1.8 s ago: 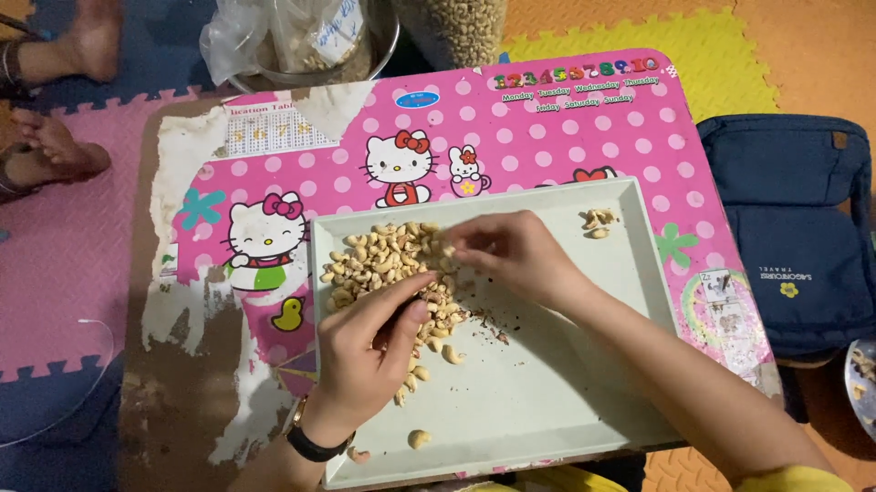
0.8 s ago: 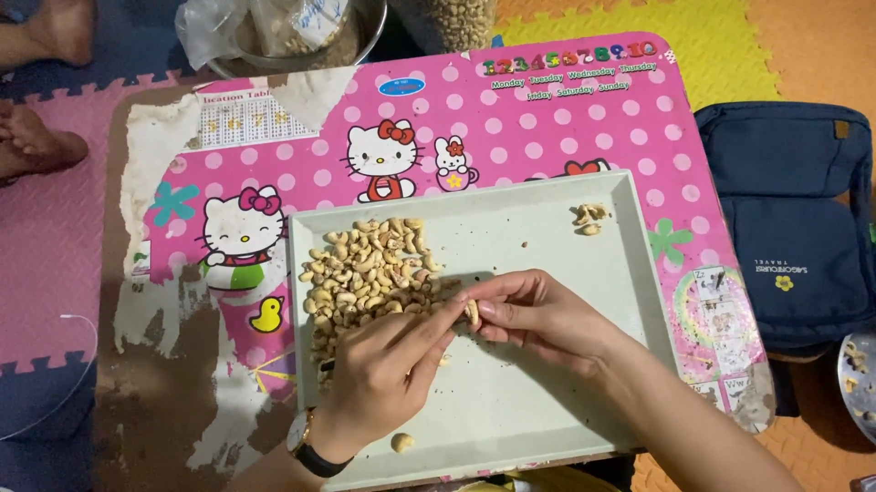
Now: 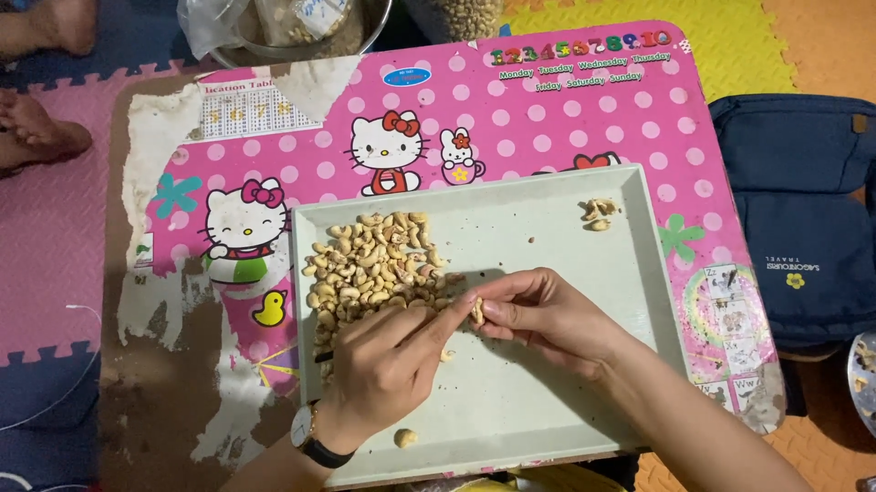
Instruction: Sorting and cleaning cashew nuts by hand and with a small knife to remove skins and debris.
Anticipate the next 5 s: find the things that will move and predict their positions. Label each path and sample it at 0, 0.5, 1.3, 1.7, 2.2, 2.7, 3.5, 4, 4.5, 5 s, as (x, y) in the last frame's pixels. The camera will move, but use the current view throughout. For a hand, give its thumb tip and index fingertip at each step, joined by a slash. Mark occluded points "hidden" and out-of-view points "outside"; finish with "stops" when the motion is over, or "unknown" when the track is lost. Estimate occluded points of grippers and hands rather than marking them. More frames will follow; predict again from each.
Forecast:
small black-handled knife: (394, 336) (395, 335) (399, 343) (394, 337) (394, 338) (410, 363) (435, 385) (390, 353) (405, 345) (404, 341)
cashew nut: (478, 310) (476, 309) (476, 312) (476, 314) (477, 316) (604, 211) (613, 216) stops
cashew nut: hidden hidden hidden hidden hidden hidden hidden (478, 290) (478, 308) (477, 311)
left hand: (435, 326)/(472, 293) (435, 321)/(471, 296) (442, 333)/(469, 301) (434, 327)/(470, 302) (431, 332)/(469, 306) (460, 362)/(476, 353) (501, 413)/(480, 395) (439, 340)/(451, 292) (440, 340)/(475, 300) (433, 337)/(474, 306)
right hand: (487, 311)/(471, 302) (486, 312)/(468, 301) (485, 315)/(464, 304) (485, 313)/(468, 306) (489, 317)/(470, 308) (614, 214)/(611, 198) (429, 223)/(429, 215) (496, 296)/(475, 273) (488, 321)/(473, 302) (487, 321)/(473, 305)

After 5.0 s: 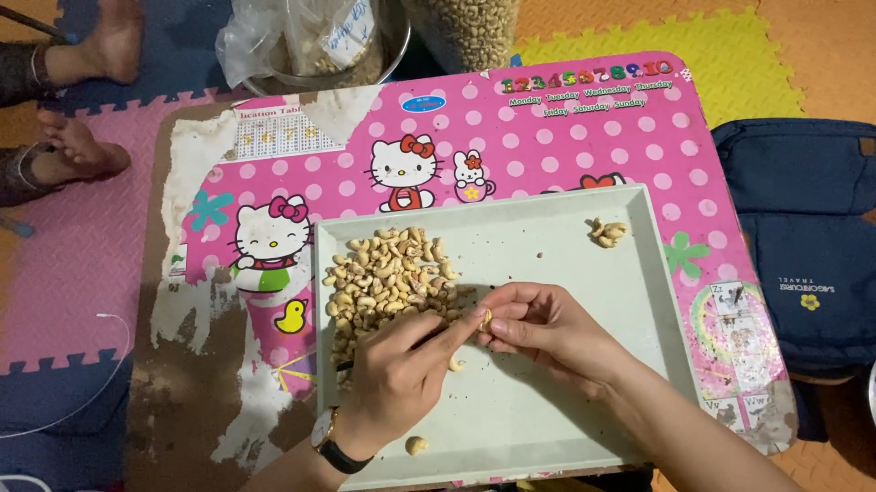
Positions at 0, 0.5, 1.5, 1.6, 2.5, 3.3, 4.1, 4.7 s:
left hand: (443, 341)/(482, 310) (454, 342)/(480, 305) (452, 345)/(482, 313) (453, 345)/(481, 316) (450, 345)/(481, 316) (446, 342)/(478, 316) (448, 339)/(454, 318) (457, 344)/(450, 339)

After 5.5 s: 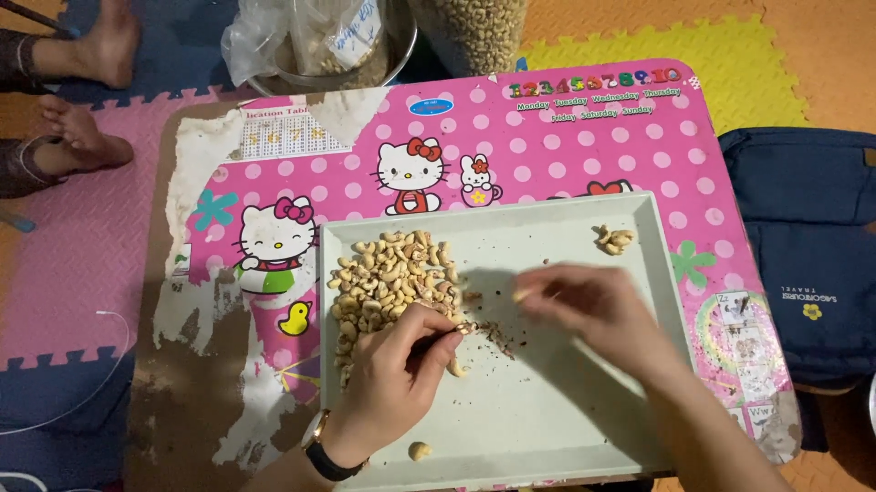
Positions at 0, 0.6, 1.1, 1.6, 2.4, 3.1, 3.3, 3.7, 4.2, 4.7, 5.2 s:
small black-handled knife: (422, 344) (444, 382) (446, 386) (428, 354) (418, 350) (416, 349) (418, 348) (411, 346) (421, 350) (410, 346) (426, 351)
cashew nut: (520, 294) (547, 280) (574, 267) (527, 312) (498, 305) (494, 324) stops
left hand: (455, 340)/(450, 333) (498, 389)/(484, 390) (500, 400)/(486, 396) (469, 351)/(477, 320) (462, 348)/(492, 314) (461, 346)/(485, 306) (462, 347)/(486, 310) (447, 335)/(482, 304) (461, 345)/(482, 305) (459, 333)/(472, 297) (465, 348)/(487, 302)
right hand: (530, 311)/(517, 287) (587, 249)/(582, 230) (586, 276)/(563, 253) (531, 298)/(515, 292) (509, 306)/(485, 292) (503, 329)/(492, 313) (503, 332)/(494, 316) (499, 328)/(490, 318) (502, 333)/(493, 323) (525, 320)/(502, 292) (507, 338)/(496, 313)

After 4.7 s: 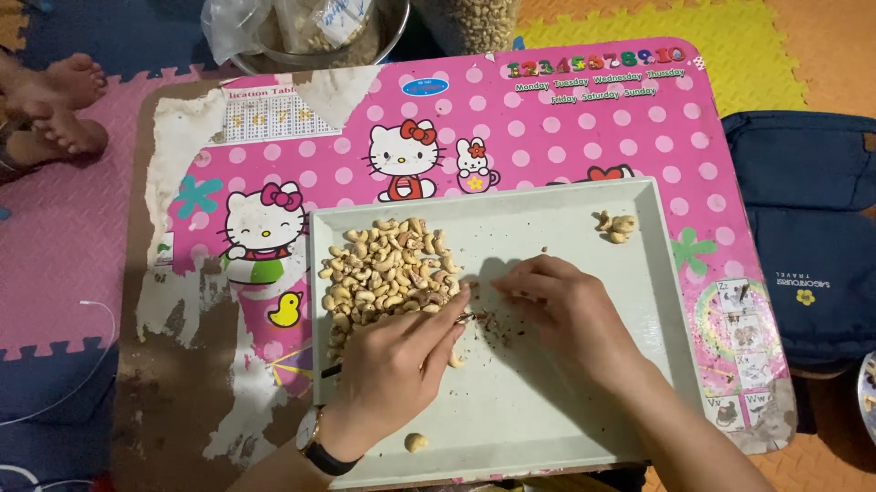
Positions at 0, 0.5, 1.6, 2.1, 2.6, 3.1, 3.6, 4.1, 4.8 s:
small black-handled knife: (402, 342) (419, 347) (407, 343) (404, 338) (413, 346) (410, 345) (412, 345) (404, 346) (428, 370)
cashew nut: (487, 322) (489, 321) (493, 326) (491, 327) (491, 321) (490, 320) (489, 317) (494, 319) (625, 212)
left hand: (453, 327)/(467, 290) (459, 343)/(483, 296) (451, 336)/(482, 311) (442, 334)/(478, 311) (461, 341)/(482, 299) (451, 338)/(486, 303) (457, 337)/(478, 292) (455, 328)/(482, 293) (490, 370)/(469, 374)
right hand: (520, 313)/(497, 284) (502, 332)/(490, 306) (501, 329)/(489, 315) (502, 339)/(481, 310) (502, 330)/(491, 308) (500, 328)/(492, 311) (500, 327)/(487, 307) (502, 327)/(490, 311) (605, 223)/(595, 201)

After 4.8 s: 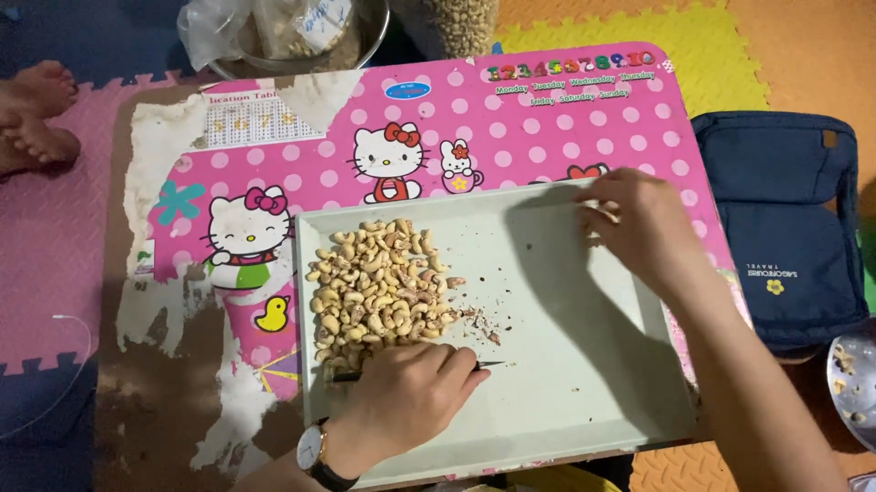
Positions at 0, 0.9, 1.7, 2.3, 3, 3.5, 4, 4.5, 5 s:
small black-handled knife: (419, 370) (411, 366) (403, 349) (398, 344) stops
cashew nut: hidden (481, 264) (476, 327) (476, 329) (472, 321) (472, 321) (474, 326) stops
left hand: (481, 368)/(460, 372) (460, 360)/(467, 340) (447, 343)/(473, 298) (440, 338)/(470, 298) (435, 330)/(465, 296) (441, 328)/(460, 288) (447, 337)/(468, 298) (437, 334)/(472, 300) (437, 333)/(472, 302)
right hand: (588, 220)/(578, 199) (495, 269)/(485, 260) (484, 326)/(463, 307) (487, 339)/(475, 317) (485, 332)/(471, 313) (487, 333)/(469, 308) (491, 334)/(468, 311) (493, 336)/(475, 314) (498, 334)/(474, 312)

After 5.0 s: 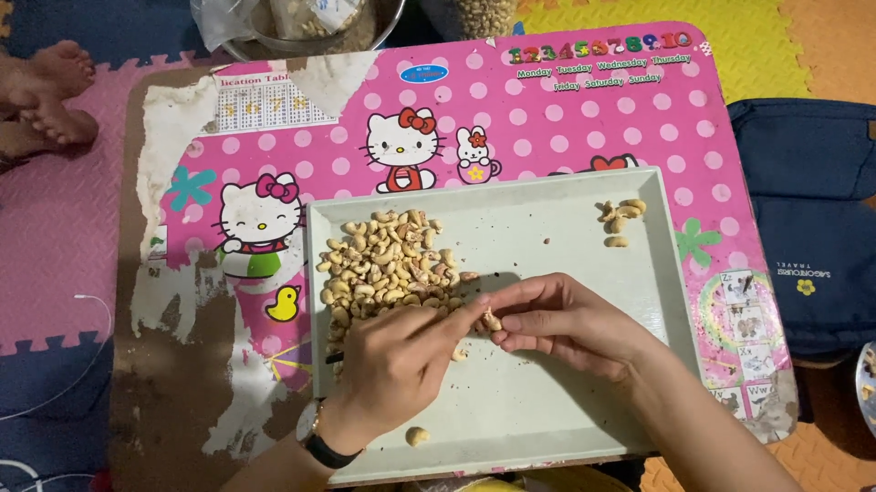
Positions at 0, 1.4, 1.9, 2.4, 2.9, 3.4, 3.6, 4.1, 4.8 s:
small black-handled knife: (407, 339) (407, 340) (409, 341) (402, 336) (409, 341) (401, 337) (403, 346) (427, 360) (436, 374)
cashew nut: (491, 321) (490, 323) (489, 320) (488, 320) (489, 314) (497, 305) (524, 317) (626, 199) hidden
left hand: (447, 329)/(485, 298) (450, 329)/(487, 297) (459, 333)/(485, 295) (442, 327)/(485, 299) (459, 330)/(484, 293) (448, 318)/(475, 285) (446, 337)/(469, 318) (473, 364)/(469, 367) (501, 395)/(505, 359)
right hand: (511, 330)/(486, 307) (503, 340)/(487, 313) (508, 334)/(483, 308) (503, 335)/(484, 312) (496, 336)/(484, 304) (497, 333)/(499, 305) (525, 332)/(509, 309) (615, 209)/(625, 183) (442, 240)/(427, 225)

